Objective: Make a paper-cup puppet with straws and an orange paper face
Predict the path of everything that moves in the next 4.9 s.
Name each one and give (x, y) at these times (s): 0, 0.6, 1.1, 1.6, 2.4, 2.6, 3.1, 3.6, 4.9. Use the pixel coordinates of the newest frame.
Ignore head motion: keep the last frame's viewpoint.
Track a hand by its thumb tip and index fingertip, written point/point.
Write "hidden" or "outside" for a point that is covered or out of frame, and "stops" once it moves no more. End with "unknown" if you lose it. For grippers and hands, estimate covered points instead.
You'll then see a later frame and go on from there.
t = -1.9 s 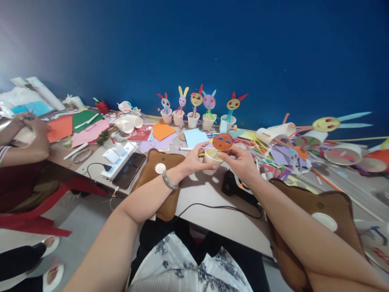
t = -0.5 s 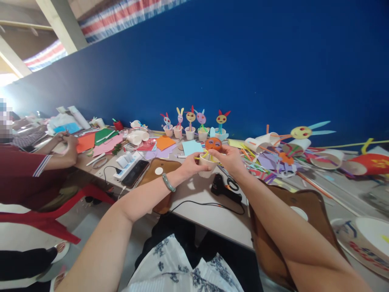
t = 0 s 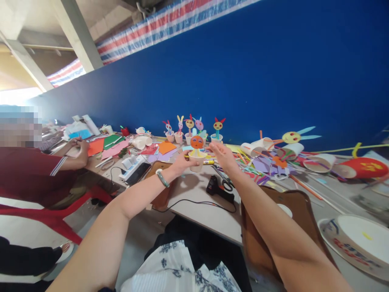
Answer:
paper-cup puppet with orange face: (196, 154) (172, 143) (174, 147) stops
left hand: (201, 163)/(195, 153) (175, 149)/(171, 143) (175, 153)/(172, 145) (170, 158)/(168, 150) (183, 166)/(185, 168) (183, 166)/(185, 168) (197, 163)/(197, 165) (200, 165)/(197, 166) (195, 161)/(194, 162)
right hand: (207, 144)/(204, 148) (210, 160)/(210, 162) (208, 167)/(209, 168) (209, 167)/(209, 168) (210, 167)/(210, 168) (210, 167)/(210, 169) (199, 165)/(200, 165) (196, 165)/(200, 169) (218, 171)/(221, 171)

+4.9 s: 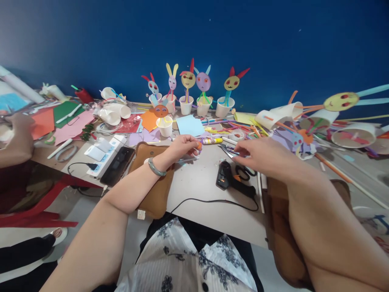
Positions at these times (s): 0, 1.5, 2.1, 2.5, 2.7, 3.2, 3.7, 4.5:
small orange paper circle: (199, 147) (208, 170) stops
left hand: (200, 144)/(198, 145) (201, 167)/(204, 165) (188, 143)/(189, 145) (181, 136)/(183, 138) (180, 137)/(182, 137) (180, 137)/(183, 136) (188, 149)/(191, 150) (196, 167)/(198, 166)
right hand: (234, 157)/(238, 157) (231, 179)/(236, 182) (188, 143)/(189, 144) (184, 141)/(187, 142) (184, 142)/(186, 142) (191, 138)/(191, 142) (200, 163)/(201, 165) (209, 167)/(211, 169)

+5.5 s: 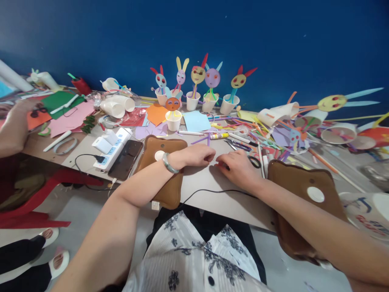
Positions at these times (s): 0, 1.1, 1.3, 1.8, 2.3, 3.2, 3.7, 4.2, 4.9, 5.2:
white marker pen: (240, 138) (240, 138) (240, 138) (240, 138) (240, 138) (240, 138) (240, 138) (249, 138) (273, 174) (251, 156)
black marker cap: (253, 144) (253, 144) (253, 144) (253, 144) (253, 144) (253, 144) hidden hidden (242, 182) (247, 186)
left hand: (206, 162)/(207, 163) (205, 167)/(207, 166) (204, 167)/(206, 166) (207, 169)/(206, 164) (205, 164)/(209, 164) (208, 167)/(208, 162) (217, 183)/(212, 175) (225, 190)/(219, 176) (255, 191)/(240, 192) (239, 172)/(236, 177)
right hand: (219, 163)/(217, 164) (217, 171)/(216, 171) (219, 170)/(217, 169) (218, 184)/(218, 174) (214, 187)/(213, 167) (246, 169)/(242, 166) (249, 141)/(250, 143) (258, 142)/(260, 140) (261, 170)/(253, 175) (286, 139)/(284, 142)

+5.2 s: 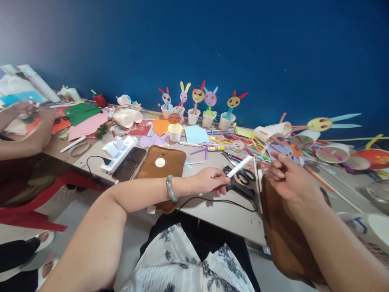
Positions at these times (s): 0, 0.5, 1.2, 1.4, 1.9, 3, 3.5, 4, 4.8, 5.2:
white marker pen: (239, 166) (236, 161) (297, 198) (319, 217) (322, 194) (272, 201) (289, 246) (260, 210) (236, 180) (232, 180)
black marker cap: (237, 194) (244, 199) (258, 209) (270, 227) (269, 202) (236, 203) (241, 239) hidden hidden hidden
left hand: (230, 181)/(227, 185) (230, 177)/(227, 180) (273, 213)/(245, 223) (295, 226)/(251, 240) (246, 200)/(229, 208) (248, 214)/(231, 214) (252, 257)/(223, 244) (218, 235)/(205, 228) (204, 195)/(204, 192) (208, 192)/(206, 193)
right hand: (270, 153)/(271, 157) (271, 158)/(263, 149) (277, 197)/(270, 203) (293, 215)/(292, 221) (305, 190)/(280, 191) unknown

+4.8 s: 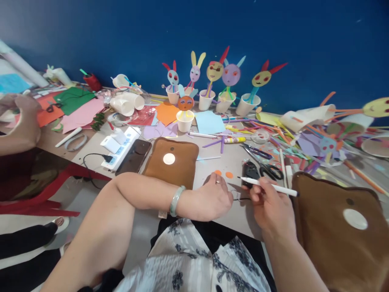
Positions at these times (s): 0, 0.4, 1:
white marker pen: (269, 186) (267, 187) (264, 173)
left hand: (221, 195)/(220, 192) (227, 194)/(223, 194) (199, 158)/(196, 153)
right hand: (258, 175)/(262, 184) (255, 176)/(260, 182) (252, 177)/(246, 172)

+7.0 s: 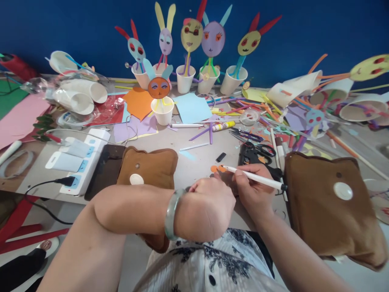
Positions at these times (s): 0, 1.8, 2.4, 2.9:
white marker pen: (254, 177) (242, 181) (239, 181) (239, 180)
right hand: (235, 168)/(238, 172) (224, 175)/(226, 177) (220, 176)/(223, 175) (220, 175)/(223, 175)

